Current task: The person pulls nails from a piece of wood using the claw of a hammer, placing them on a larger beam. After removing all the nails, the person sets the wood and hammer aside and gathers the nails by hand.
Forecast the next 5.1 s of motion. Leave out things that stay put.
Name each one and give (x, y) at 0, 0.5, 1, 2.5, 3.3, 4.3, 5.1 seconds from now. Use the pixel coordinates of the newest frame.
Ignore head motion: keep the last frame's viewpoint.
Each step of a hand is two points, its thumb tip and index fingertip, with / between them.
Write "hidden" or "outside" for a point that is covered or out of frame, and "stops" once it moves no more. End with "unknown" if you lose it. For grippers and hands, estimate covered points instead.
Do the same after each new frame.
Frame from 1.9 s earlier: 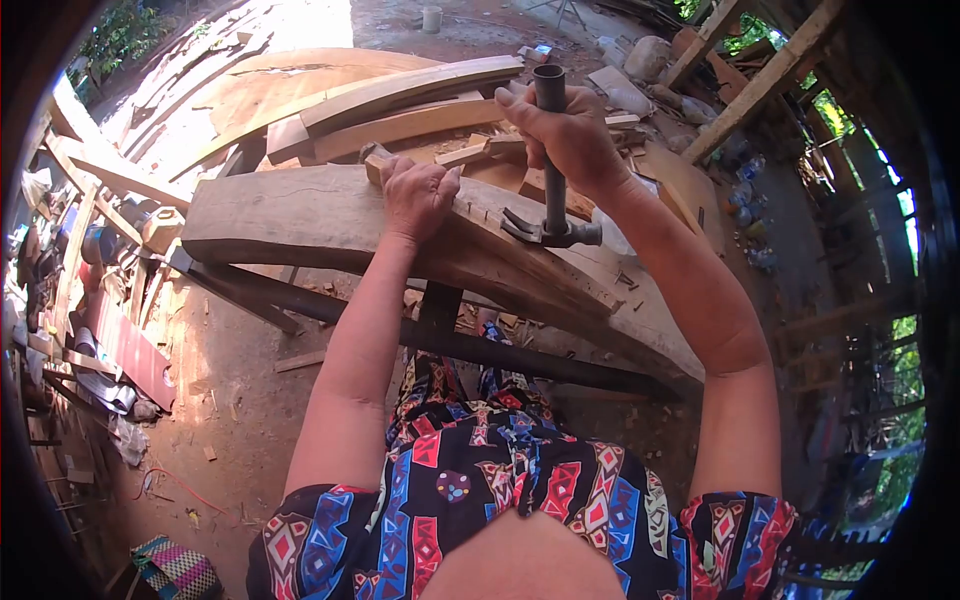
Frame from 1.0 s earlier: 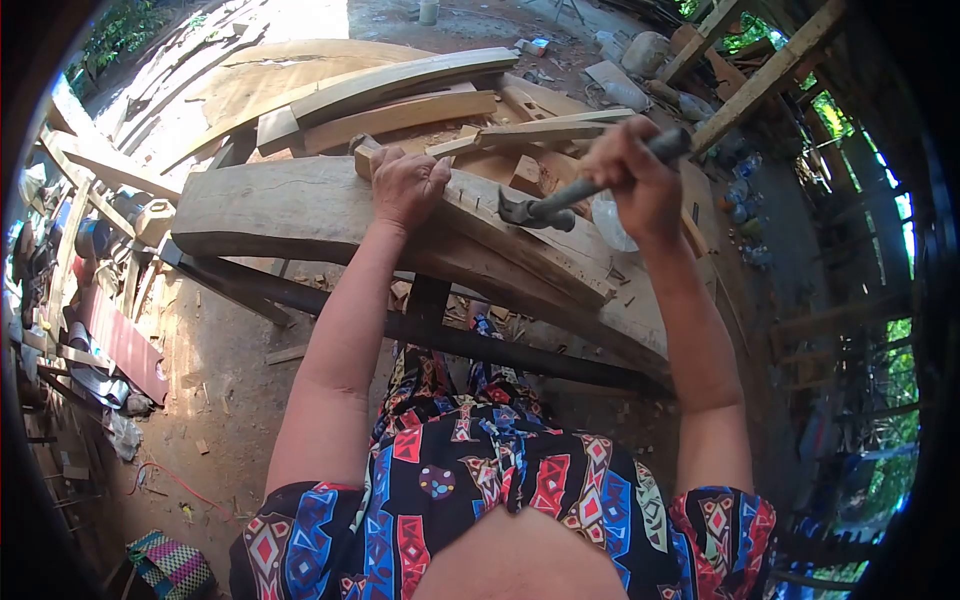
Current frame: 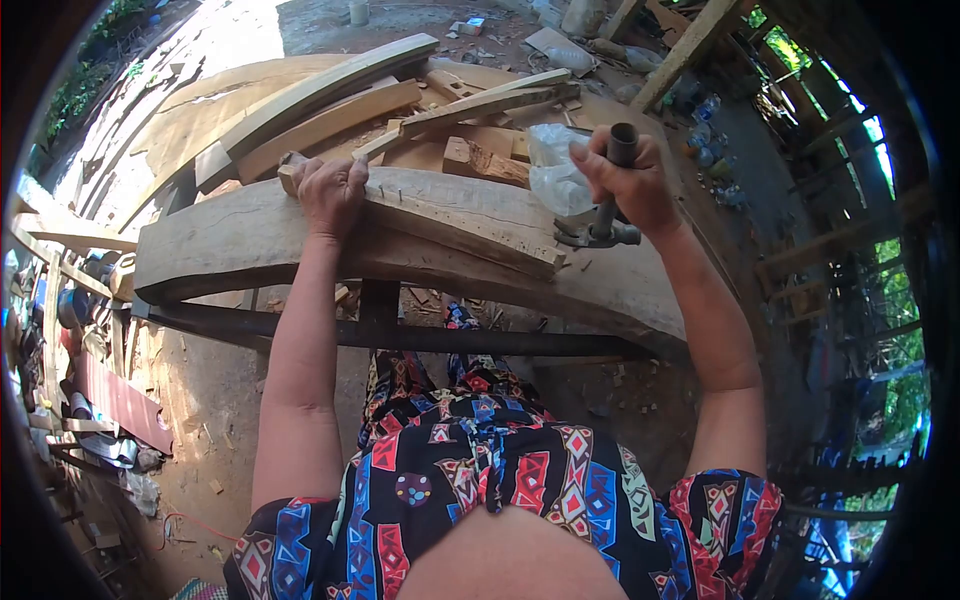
claw hammer with metal pipe handle: (607, 207) (442, 146) (394, 145) (580, 210) (648, 242) (685, 280) (709, 282)
narrow wooden strip with nail holes: (430, 222) (427, 225) (426, 225) (432, 221) (428, 224) (431, 232) (455, 234)
left hand: (364, 160)/(354, 177) (343, 154)/(342, 146) (348, 157)/(348, 143) (344, 156)/(348, 153) (341, 158)/(346, 151) (337, 158)/(337, 147) (598, 263)/(602, 255)
right hand: (575, 152)/(589, 172) (376, 44)/(402, 61) (320, 56)/(342, 70) (524, 178)/(550, 193) (638, 185)/(646, 207) (716, 238)/(706, 255) (745, 242)/(730, 253)

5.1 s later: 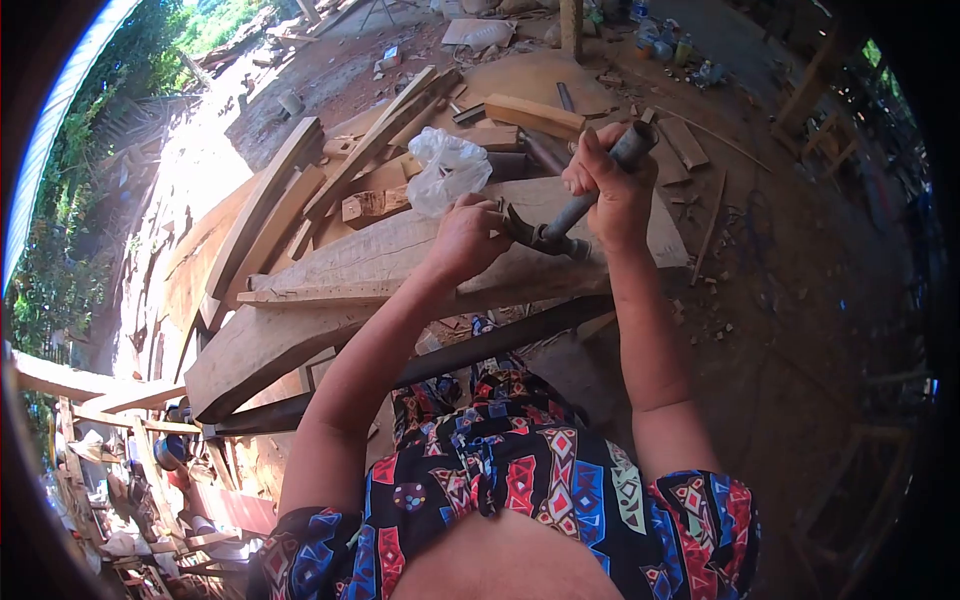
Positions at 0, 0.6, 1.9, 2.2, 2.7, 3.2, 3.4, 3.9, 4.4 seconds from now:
claw hammer with metal pipe handle: (574, 210) (574, 205) (541, 214) (532, 217) (533, 211) (530, 212) (528, 214) (437, 191) (242, 285)
narrow wooden strip with nail holes: (348, 294) (348, 294) (348, 294) (348, 294) (363, 287) (343, 284) (319, 278) (318, 287) (307, 297)
left hand: (506, 242)/(506, 232) (459, 242)/(458, 240) (420, 222)/(417, 217) (259, 253)/(257, 245) (286, 301)/(280, 277) (281, 313)/(271, 299) (281, 319)/(268, 309) (301, 322)/(279, 322) (301, 319)/(280, 320)
right hand: (589, 133)/(590, 158) (565, 128)/(578, 151) (526, 142)/(539, 164) (515, 142)/(533, 163) (520, 125)/(540, 146) (518, 125)/(538, 145) (518, 126)/(541, 146) (382, 86)/(416, 99) (187, 267)/(207, 269)

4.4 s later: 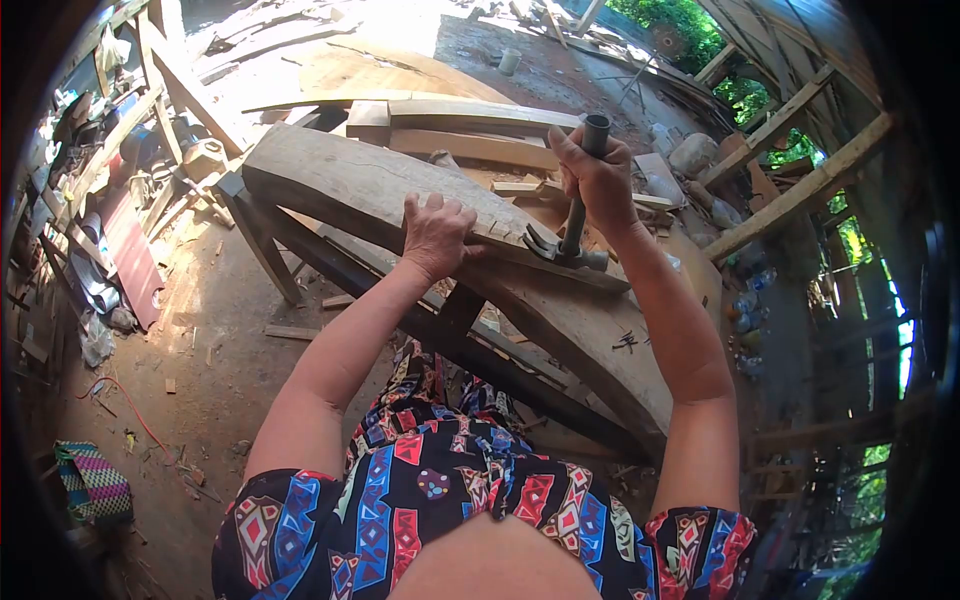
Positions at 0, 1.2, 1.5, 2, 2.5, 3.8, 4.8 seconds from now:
claw hammer with metal pipe handle: (578, 214) (673, 263) (673, 283) (687, 243) (602, 199) (651, 235) (632, 285)
narrow wooden strip with nail holes: (518, 249) (521, 241) (538, 241) (536, 243) (524, 239) stops
right hand: (554, 132)/(567, 162) (736, 208)/(722, 232) (714, 226)/(711, 243) (746, 180)/(738, 201) (600, 108)/(609, 138) (725, 172)/(709, 197) (595, 255)/(612, 271)

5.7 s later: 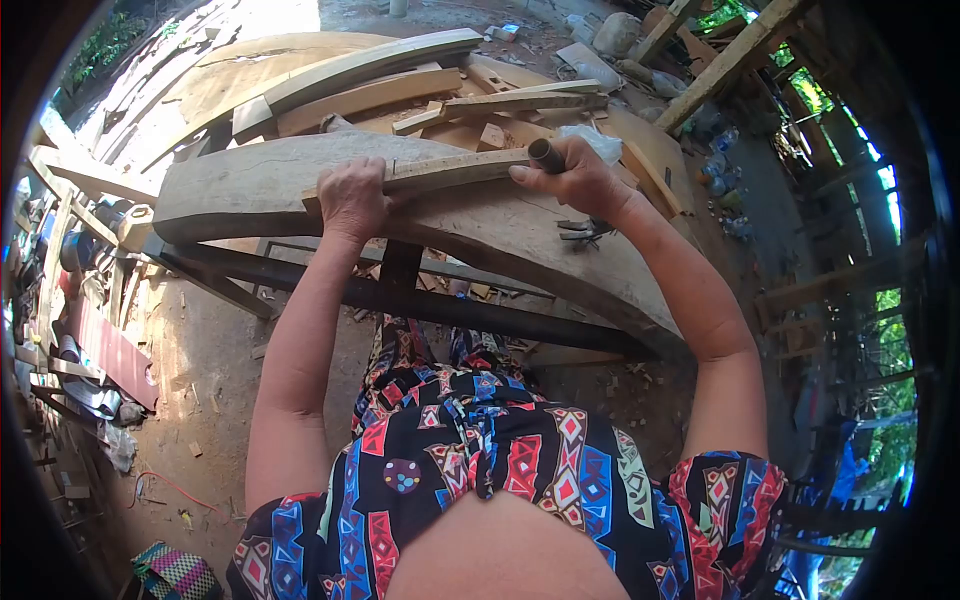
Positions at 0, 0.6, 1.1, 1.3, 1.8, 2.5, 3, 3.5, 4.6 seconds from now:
claw hammer with metal pipe handle: (570, 192) (527, 128) (405, 107) (386, 108) (393, 111) (438, 107) (415, 106) (396, 106) (442, 112)
left hand: (412, 189)/(377, 176) (409, 190)/(377, 177) (400, 188)/(380, 177) (383, 181)/(377, 175) (389, 193)/(366, 182) (400, 193)/(369, 181) stops
right hand: (514, 176)/(541, 184) (469, 62)/(492, 88) (326, 58)/(354, 74) (309, 52)/(339, 68) (315, 50)/(341, 67) (409, 19)/(428, 45) (337, 34)/(358, 57) (309, 49)/(327, 64) (394, 16)/(404, 40)

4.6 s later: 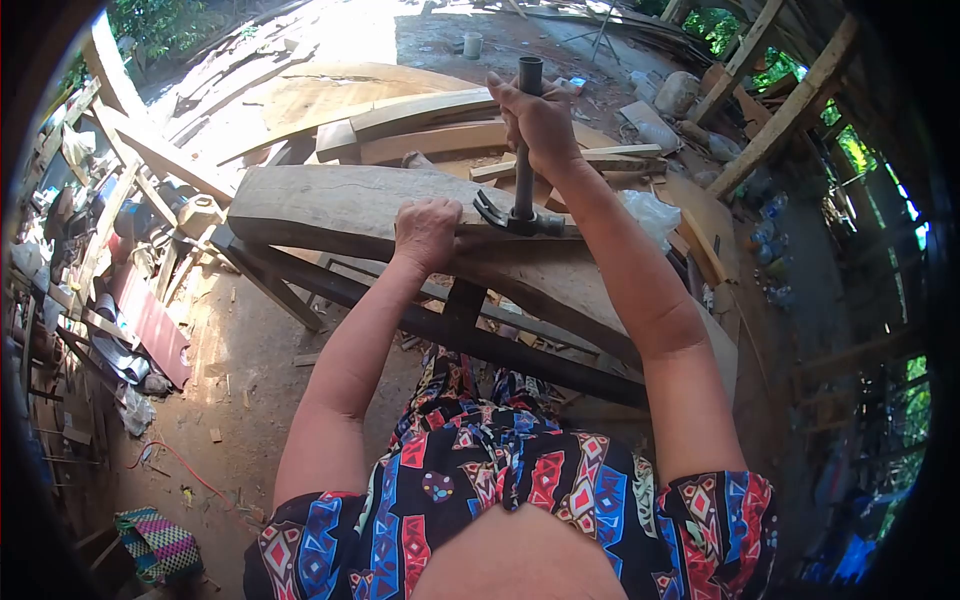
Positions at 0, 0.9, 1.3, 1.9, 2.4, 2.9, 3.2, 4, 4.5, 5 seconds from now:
claw hammer with metal pipe handle: (525, 171) (578, 213) (647, 227) (666, 270) (711, 267) (704, 342) (689, 355) (674, 354) stops
narrow wooden strip with nail holes: (506, 231) (504, 222) (519, 218) (474, 180) stops
bunch of small dark nails: (637, 298) (637, 298) (637, 298) (637, 298) (637, 298) (637, 298) (637, 298) (632, 294) (624, 290) (611, 290)
left hand: (472, 238)/(451, 221) (468, 237)/(446, 219) (459, 228)/(435, 214) (417, 206)/(387, 187) (427, 217)/(399, 181) (560, 277)/(560, 246) (612, 305)/(593, 255) (618, 309)/(611, 287) (616, 291)/(615, 285) (601, 285)/(602, 280)
right hand: (491, 79)/(498, 102) (593, 134)/(595, 159) (655, 154)/(661, 185) (650, 219)/(656, 240) (724, 212)/(721, 235) (677, 321)/(696, 329) (638, 367)/(660, 340) (651, 276)/(645, 262) (634, 286)/(621, 269) (621, 299)/(616, 283)

